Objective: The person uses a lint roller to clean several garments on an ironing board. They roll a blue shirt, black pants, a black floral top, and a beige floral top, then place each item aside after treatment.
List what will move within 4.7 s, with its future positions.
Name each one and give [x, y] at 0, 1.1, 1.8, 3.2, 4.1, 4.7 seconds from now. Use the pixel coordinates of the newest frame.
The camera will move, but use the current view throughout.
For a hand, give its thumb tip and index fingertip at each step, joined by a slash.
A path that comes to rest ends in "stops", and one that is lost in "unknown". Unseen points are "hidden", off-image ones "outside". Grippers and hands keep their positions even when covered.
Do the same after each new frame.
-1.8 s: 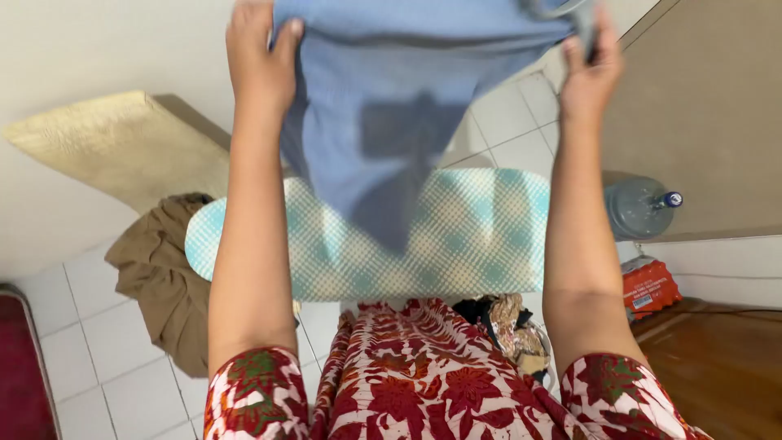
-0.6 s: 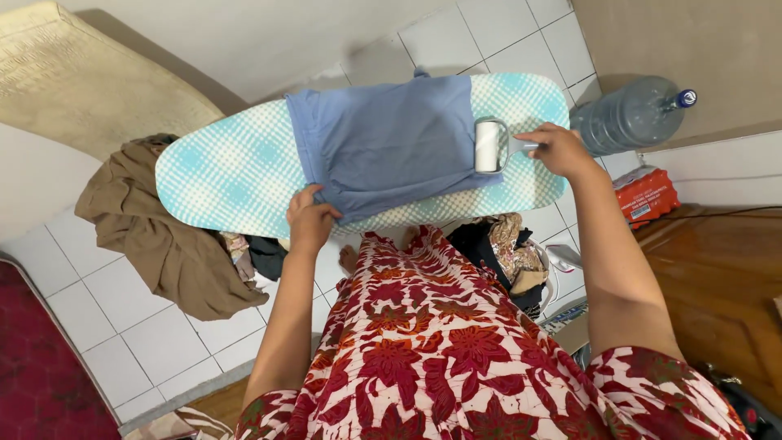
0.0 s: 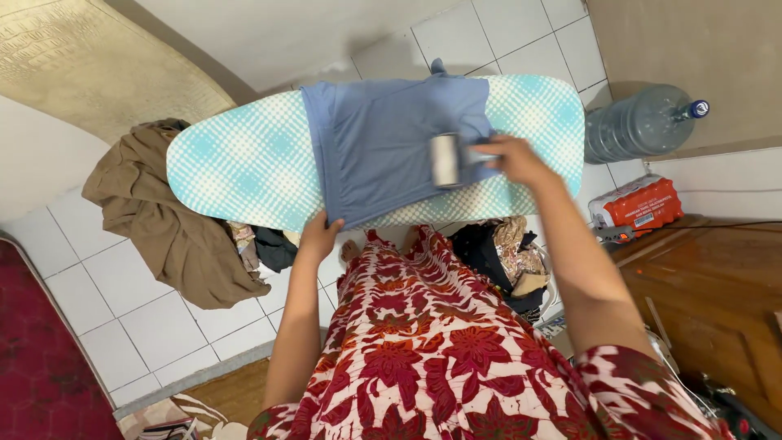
blue garment: [393, 147] [389, 167] [418, 153] [394, 189] [275, 253] [99, 273]
lint roller with gray handle: [456, 159] [427, 120] [475, 204] [425, 128] [480, 158] [480, 158]
left hand: [343, 220]/[334, 219] [330, 222]/[309, 216] [348, 205]/[336, 201] [312, 234]/[304, 229] [227, 270]/[221, 249] [121, 339]/[106, 329]
right hand: [484, 169]/[470, 151] [462, 130]/[449, 110] [499, 219]/[491, 198] [455, 137]/[443, 120] [331, 245]/[313, 232] [101, 222]/[88, 189]

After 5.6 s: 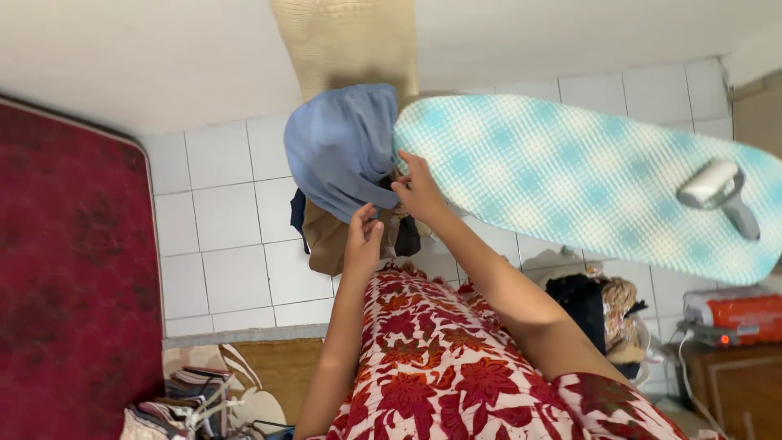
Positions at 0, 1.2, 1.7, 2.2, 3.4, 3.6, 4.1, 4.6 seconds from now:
black pants: hidden [582, 337] [573, 340] [596, 353] [722, 410] [699, 370] [767, 362] [684, 289]
left hand: [380, 224]/[371, 205] [581, 332]/[582, 334] [578, 319]/[577, 321] [573, 326]/[571, 327] [674, 374]/[672, 383] [686, 366]/[680, 378] [706, 324]/[708, 318] [642, 307]/[626, 242]
right hand: [397, 187]/[401, 153] [579, 357]/[581, 351] [564, 343]/[576, 343] [591, 365]/[593, 366] outside outside [779, 381]/outside [728, 304]/[730, 298]

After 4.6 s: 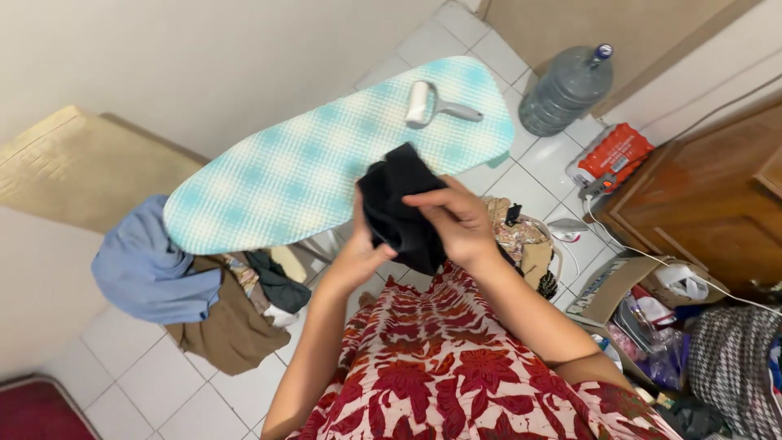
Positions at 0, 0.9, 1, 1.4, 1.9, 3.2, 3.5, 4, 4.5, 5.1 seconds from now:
lint roller with gray handle: [434, 105] [434, 105] [434, 105] [434, 105] [434, 105] [434, 105] [434, 105] [434, 105] [434, 105] [428, 90]
black pants: [401, 208] [327, 188] [329, 188] [318, 210] [346, 239] [342, 210] [344, 202] [319, 149] [337, 144] [341, 158]
left hand: [391, 243]/[368, 190] [188, 201]/[164, 184] [189, 207]/[171, 191] [266, 201]/[265, 180] [319, 245]/[348, 243] [194, 262]/[203, 264] [235, 275]/[226, 261] [197, 128]/[182, 117] [292, 200]/[273, 200] [246, 242]/[245, 243]
right hand: [422, 202]/[413, 197] [481, 109]/[491, 86] [493, 99]/[500, 99] [360, 213]/[352, 174] [366, 196]/[344, 203] [494, 126]/[492, 120] [488, 146]/[494, 138] [424, 53]/[433, 40] [422, 169]/[437, 162] [452, 120]/[461, 97]

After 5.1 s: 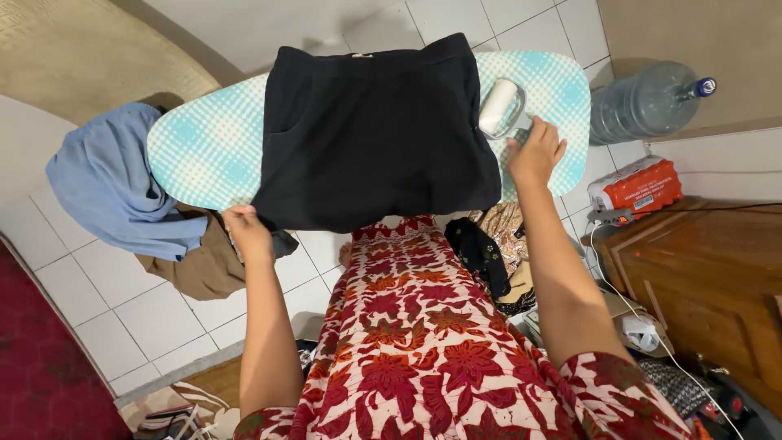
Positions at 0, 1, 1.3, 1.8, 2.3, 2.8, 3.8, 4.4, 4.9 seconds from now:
lint roller with gray handle: [508, 112] [447, 178] [449, 127] [452, 167] [304, 163] [281, 218] [485, 24] [442, 172] [457, 175]
black pants: [376, 141] [369, 142] [366, 143] [377, 145] [381, 141] [395, 146] [358, 110] [346, 144] [342, 140]
left hand: [249, 209]/[248, 210] [256, 203]/[257, 206] [259, 204]/[260, 208] [267, 202]/[269, 202] [271, 202]/[273, 206] [281, 200]/[285, 202] [198, 58]/[181, 49] [377, 148]/[364, 152] [332, 153]/[336, 156]
right hand: [513, 140]/[535, 120] [469, 190]/[467, 163] [464, 147]/[468, 119] [473, 178]/[473, 147] [352, 176]/[349, 146] [341, 219]/[323, 195] [498, 79]/[515, 45] [456, 202]/[465, 177] [466, 210]/[477, 185]

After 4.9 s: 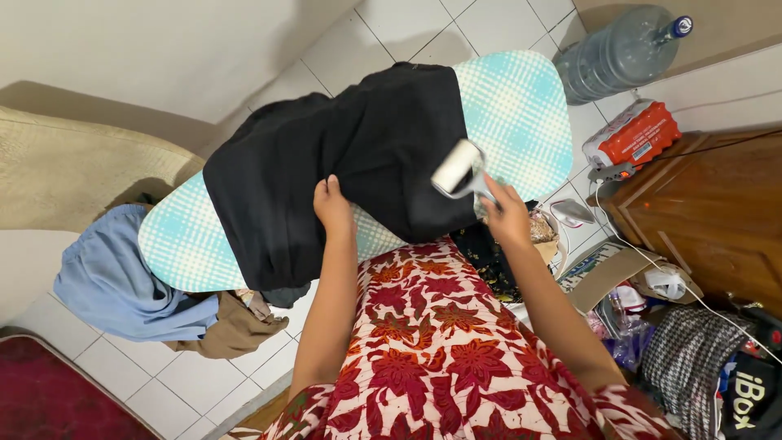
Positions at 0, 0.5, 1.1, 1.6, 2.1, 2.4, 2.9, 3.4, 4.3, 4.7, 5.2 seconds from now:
lint roller with gray handle: [464, 171] [458, 153] [493, 164] [515, 159] [524, 151] [496, 200] [394, 131] [461, 107] [304, 186] [359, 194] [392, 205]
black pants: [342, 159] [344, 165] [352, 151] [372, 148] [373, 148] [373, 148] [373, 148] [373, 148] [379, 160] stops
left hand: [335, 173]/[339, 175] [383, 208]/[384, 205] [426, 228]/[424, 211] [444, 212]/[447, 203] [413, 238]/[414, 235] [427, 214]/[417, 211] [382, 197]/[377, 195] [378, 193]/[374, 195] [267, 249]/[268, 255] [296, 248]/[284, 247] [284, 245]/[281, 248]
right hand: [479, 199]/[484, 172] [474, 179]/[486, 172] [497, 194]/[512, 190] [514, 190]/[521, 193] [530, 178]/[547, 175] [513, 223]/[519, 206] [418, 152]/[417, 130] [474, 137]/[480, 117] [337, 198]/[328, 177] [388, 210]/[376, 191] [416, 219]/[408, 201]

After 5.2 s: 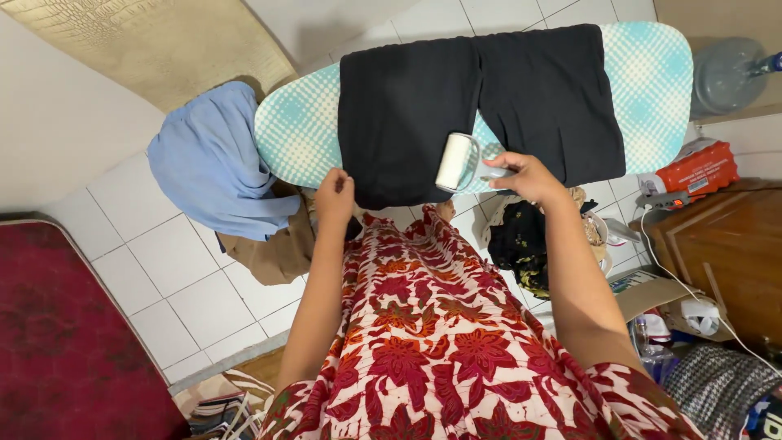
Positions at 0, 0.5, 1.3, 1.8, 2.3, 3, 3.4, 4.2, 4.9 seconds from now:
lint roller with gray handle: [464, 164] [389, 181] [468, 45] [473, 85] [377, 74] [416, 101] [333, 138] [373, 197] [393, 121]
black pants: [477, 104] [476, 102] [464, 102] [467, 103] [461, 91] [448, 102] [428, 117] [432, 111] [443, 118]
left hand: [349, 179]/[345, 181] [339, 177]/[340, 178] [327, 118]/[325, 124] [363, 135]/[354, 132] [377, 154]/[376, 157] [353, 175]/[351, 180] [328, 191]/[309, 190] [326, 183]/[320, 185] [310, 128]/[307, 105]
right hand: [485, 183]/[481, 164] [423, 195]/[412, 179] [476, 89]/[484, 84] [495, 108]/[503, 82] [404, 94]/[395, 74] [443, 117]/[434, 96] [368, 149]/[350, 130] [408, 209]/[391, 195] [415, 150]/[405, 125]

